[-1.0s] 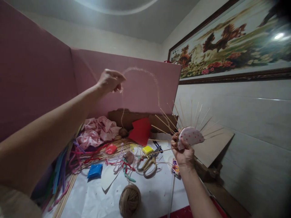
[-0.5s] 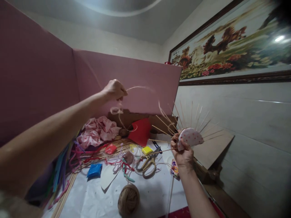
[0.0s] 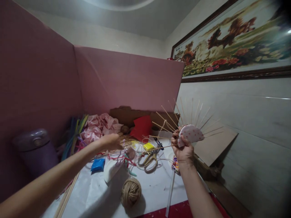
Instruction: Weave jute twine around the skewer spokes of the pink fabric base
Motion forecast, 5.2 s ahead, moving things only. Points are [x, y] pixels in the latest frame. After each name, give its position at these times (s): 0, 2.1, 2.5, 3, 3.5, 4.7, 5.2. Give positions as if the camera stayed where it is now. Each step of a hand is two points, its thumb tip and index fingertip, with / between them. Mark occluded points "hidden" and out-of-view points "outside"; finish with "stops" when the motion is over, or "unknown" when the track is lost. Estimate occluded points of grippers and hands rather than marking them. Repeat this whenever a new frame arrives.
pink fabric base with skewer spokes: [191, 134] [182, 134] [181, 134] [181, 135] [180, 134] [176, 135] [175, 135]
jute twine strand: [136, 144] [139, 153] stops
small brown twine ball: [130, 154] [128, 161] [120, 137] stops
bunch of pink and teal pipe cleaner scraps: [126, 163] [126, 163] [126, 163] [128, 159] hidden [73, 119] [78, 127]
left hand: [123, 152]/[116, 152] [128, 158]/[132, 160] [120, 144]/[125, 141] [128, 160]/[128, 162] unknown
right hand: [181, 138]/[182, 131] [173, 139]/[173, 134] [173, 139]/[173, 132] [173, 139]/[172, 132] [172, 139]/[172, 133] [168, 141]/[169, 136] [167, 141]/[168, 136]

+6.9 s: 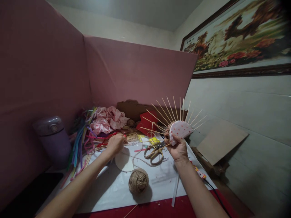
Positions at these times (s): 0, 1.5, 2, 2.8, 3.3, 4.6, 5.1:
pink fabric base with skewer spokes: [180, 130] [181, 128] [172, 128] [168, 129] [168, 129] [160, 134] [154, 137]
jute twine strand: [134, 143] [136, 126] [154, 137] [156, 136] [153, 135] [139, 128] [137, 128]
left hand: [125, 141]/[126, 144] [117, 120]/[114, 126] [156, 141]/[159, 138] [156, 143]/[158, 135] [150, 141]/[152, 136] [137, 128]/[137, 128] [132, 127]/[134, 127]
right hand: [172, 135]/[172, 130] [173, 136]/[170, 127] [166, 138]/[164, 132] [163, 137]/[163, 135] [163, 137]/[160, 134] [161, 146]/[152, 141] [156, 145]/[146, 144]

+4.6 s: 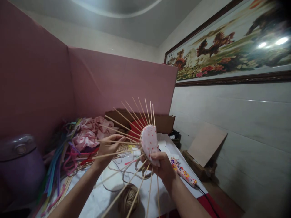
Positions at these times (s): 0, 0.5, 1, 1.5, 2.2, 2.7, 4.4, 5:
pink fabric base with skewer spokes: [150, 143] [144, 147] [146, 146] [146, 146] [144, 151] [135, 160] [137, 147] [119, 145]
jute twine strand: [126, 140] [124, 140] [110, 131] [108, 132] [113, 136] hidden [122, 178] [132, 158]
left hand: [126, 139]/[126, 139] [121, 138]/[123, 138] [104, 129]/[106, 130] [101, 131]/[104, 129] [111, 134]/[109, 135] unknown
right hand: [151, 156]/[142, 152] [146, 156]/[137, 155] [146, 152]/[141, 153] [146, 152]/[141, 153] [146, 161]/[137, 161] [138, 172]/[128, 169] unknown

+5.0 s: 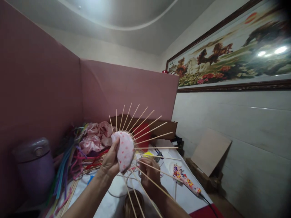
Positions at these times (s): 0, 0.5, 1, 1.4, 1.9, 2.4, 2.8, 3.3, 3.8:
pink fabric base with skewer spokes: [124, 150] [127, 155] [123, 151] [117, 149] [111, 145] [112, 146] [119, 148] [119, 148] [112, 144]
jute twine strand: [137, 163] [138, 164] [138, 158] [144, 155] [150, 156] [139, 163] [132, 174] [133, 171] [145, 160]
left hand: [121, 139]/[124, 137] [127, 148]/[129, 146] [123, 145]/[125, 144] [118, 149]/[122, 146] [113, 145]/[114, 143] [113, 142]/[115, 138] [120, 143]/[123, 140] [118, 140]/[122, 138] [111, 137]/[115, 134]
right hand: [140, 164]/[137, 160] [139, 163]/[134, 163] [142, 159]/[138, 158] [148, 154]/[148, 159] [156, 156]/[156, 159] [144, 161]/[144, 168] [134, 184]/[136, 189] [134, 182]/[137, 186] [151, 160]/[154, 166]

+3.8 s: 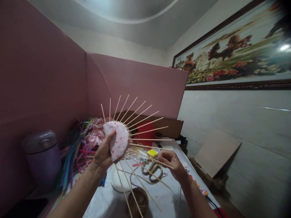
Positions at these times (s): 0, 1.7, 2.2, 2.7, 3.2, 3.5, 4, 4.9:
pink fabric base with skewer spokes: [118, 139] [121, 143] [118, 141] [114, 137] [108, 135] [105, 134] [110, 138] [111, 137]
jute twine strand: [151, 158] [128, 176] [127, 170] [132, 165] [150, 160] [146, 166] [127, 172] [126, 170]
left hand: [116, 132]/[120, 130] [120, 136]/[123, 132] [120, 137]/[122, 132] [114, 132]/[119, 129] [108, 130]/[110, 128] [106, 129]/[107, 126] [109, 133]/[116, 129] [116, 133]/[117, 131]
right hand: [158, 158]/[160, 165] [132, 202]/[128, 203] [131, 187]/[129, 191] [138, 169]/[136, 172] [156, 159]/[156, 165] [154, 167]/[153, 171] [136, 183]/[130, 180] [134, 184]/[129, 187]

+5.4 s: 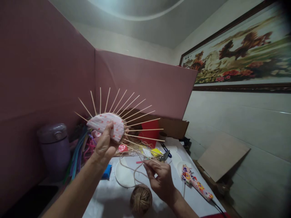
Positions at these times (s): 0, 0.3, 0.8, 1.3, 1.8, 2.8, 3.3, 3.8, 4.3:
pink fabric base with skewer spokes: [108, 126] [105, 125] [109, 127] [117, 133] [124, 134] [128, 137] [127, 138] [128, 140] [133, 144]
jute twine strand: [141, 159] [150, 157] [151, 162] [127, 172] [132, 164] [143, 158] [142, 159] [143, 158] [151, 155]
left hand: [115, 123]/[114, 121] [113, 123]/[111, 121] [116, 125]/[115, 123] [121, 129]/[126, 127] [126, 129]/[132, 128] [135, 136]/[137, 138] [135, 138]/[135, 134] [136, 138]/[137, 134] [138, 141]/[143, 141]
right hand: [147, 168]/[142, 165] [157, 162]/[154, 161] [160, 171]/[157, 166] [127, 200]/[122, 186] [137, 179]/[132, 176] [142, 162]/[142, 166] [140, 164]/[142, 172] [142, 164]/[142, 170] [151, 159]/[149, 161]

